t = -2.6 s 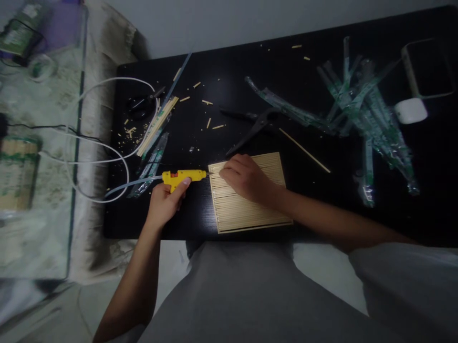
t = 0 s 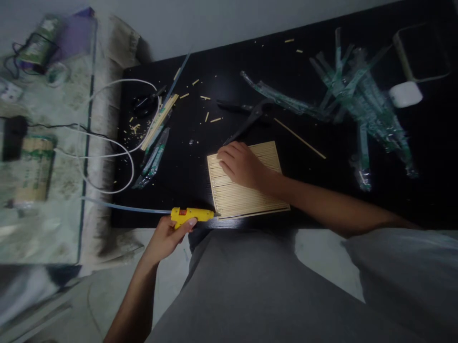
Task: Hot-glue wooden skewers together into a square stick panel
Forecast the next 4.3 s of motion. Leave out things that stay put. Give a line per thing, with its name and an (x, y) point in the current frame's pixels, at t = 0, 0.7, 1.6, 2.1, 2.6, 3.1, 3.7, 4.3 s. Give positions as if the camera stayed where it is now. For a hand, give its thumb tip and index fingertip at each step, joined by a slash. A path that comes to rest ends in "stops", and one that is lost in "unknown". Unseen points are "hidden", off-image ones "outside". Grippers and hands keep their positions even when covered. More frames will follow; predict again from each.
yellow hot glue gun: (190, 216) (186, 206) (184, 197) (188, 208) (193, 221) (192, 208) (189, 188) (186, 168)
left hand: (194, 219)/(188, 233) (192, 208)/(183, 227) (192, 198)/(185, 217) (193, 211)/(193, 232) (200, 222)/(199, 246) (197, 209)/(197, 232) (194, 188)/(196, 210) (192, 170)/(195, 183)
right hand: (221, 161)/(218, 162) (221, 160)/(217, 163) (222, 161)/(218, 163) (222, 161)/(218, 163) (221, 161)/(218, 162) (221, 161)/(219, 161) (221, 160)/(218, 162) (230, 159)/(216, 157)

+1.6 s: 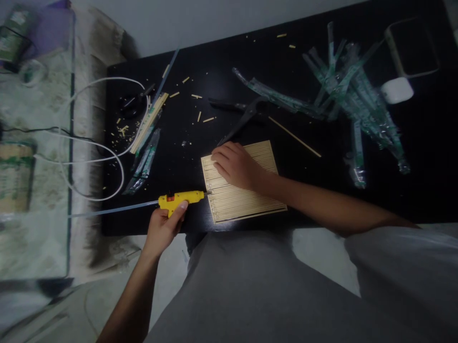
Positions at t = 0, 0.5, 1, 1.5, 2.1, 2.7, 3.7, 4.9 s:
yellow hot glue gun: (179, 201) (183, 212) (189, 225) (188, 212) (184, 192) (179, 171) (179, 166) (178, 172)
left hand: (187, 202)/(181, 222) (188, 215)/(189, 237) (196, 226)/(196, 251) (193, 213)/(194, 237) (189, 191)/(192, 214) (185, 172)/(190, 186) (185, 163)/(184, 182) (184, 169)/(181, 189)

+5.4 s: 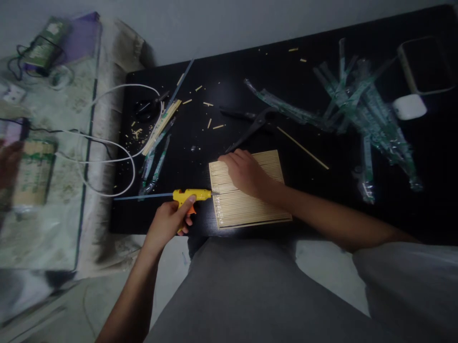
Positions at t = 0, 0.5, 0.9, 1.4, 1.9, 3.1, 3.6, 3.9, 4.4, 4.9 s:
yellow hot glue gun: (190, 196) (194, 218) (194, 226) (189, 228) (189, 226) (193, 225) (191, 202) (192, 209) (195, 226) (193, 213)
left hand: (198, 197)/(190, 217) (199, 219)/(191, 241) (198, 228)/(193, 248) (193, 234)/(191, 246) (195, 231)/(185, 248) (199, 226)/(197, 253) (198, 201)/(198, 224) (200, 210)/(198, 234) (203, 227)/(197, 254) (201, 214)/(199, 238)

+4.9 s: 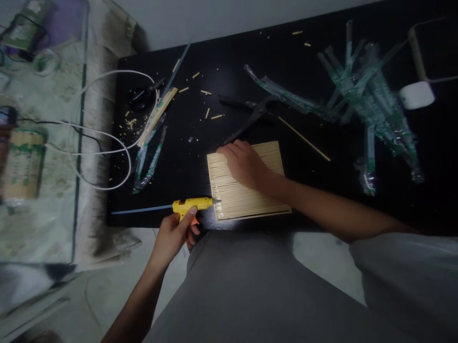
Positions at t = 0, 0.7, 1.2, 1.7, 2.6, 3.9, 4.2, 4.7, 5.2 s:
yellow hot glue gun: (190, 206) (191, 210) (190, 210) (185, 177) (179, 179) (179, 163) (181, 175) (182, 178) (179, 170)
left hand: (199, 207)/(197, 231) (200, 213)/(197, 237) (199, 212)/(195, 235) (193, 175)/(192, 198) (187, 180)/(185, 197) (187, 164)/(180, 185) (188, 176)/(176, 198) (190, 179)/(181, 200) (187, 170)/(183, 192)

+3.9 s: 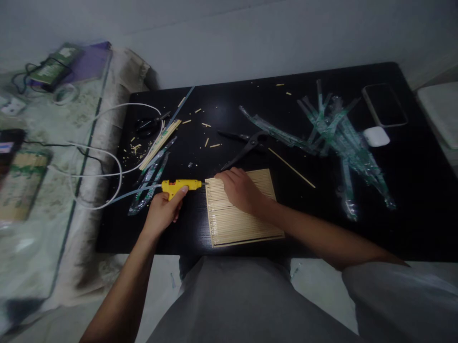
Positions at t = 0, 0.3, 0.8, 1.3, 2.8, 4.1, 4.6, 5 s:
yellow hot glue gun: (179, 187) (180, 198) (181, 201) (179, 193) (184, 205) (181, 189) (184, 186) (186, 201)
left hand: (187, 187)/(178, 208) (187, 199)/(173, 221) (188, 202)/(178, 224) (186, 193)/(181, 215) (190, 205)/(187, 228) (185, 187)/(185, 212) (190, 184)/(188, 207) (192, 200)/(185, 224)

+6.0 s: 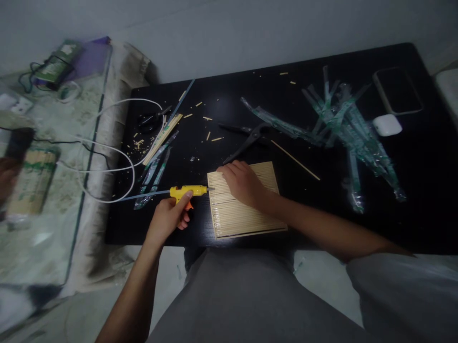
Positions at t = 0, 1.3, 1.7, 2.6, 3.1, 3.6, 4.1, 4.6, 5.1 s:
yellow hot glue gun: (187, 193) (189, 209) (187, 195) (186, 211) (185, 184) (189, 196) (190, 221) (185, 234) (186, 238)
left hand: (193, 191)/(187, 212) (196, 209)/(187, 233) (193, 193)/(187, 214) (194, 214)/(187, 232) (191, 184)/(192, 205) (195, 194)/(191, 220) (197, 222)/(191, 246) (192, 241)/(188, 249) (191, 239)/(188, 253)

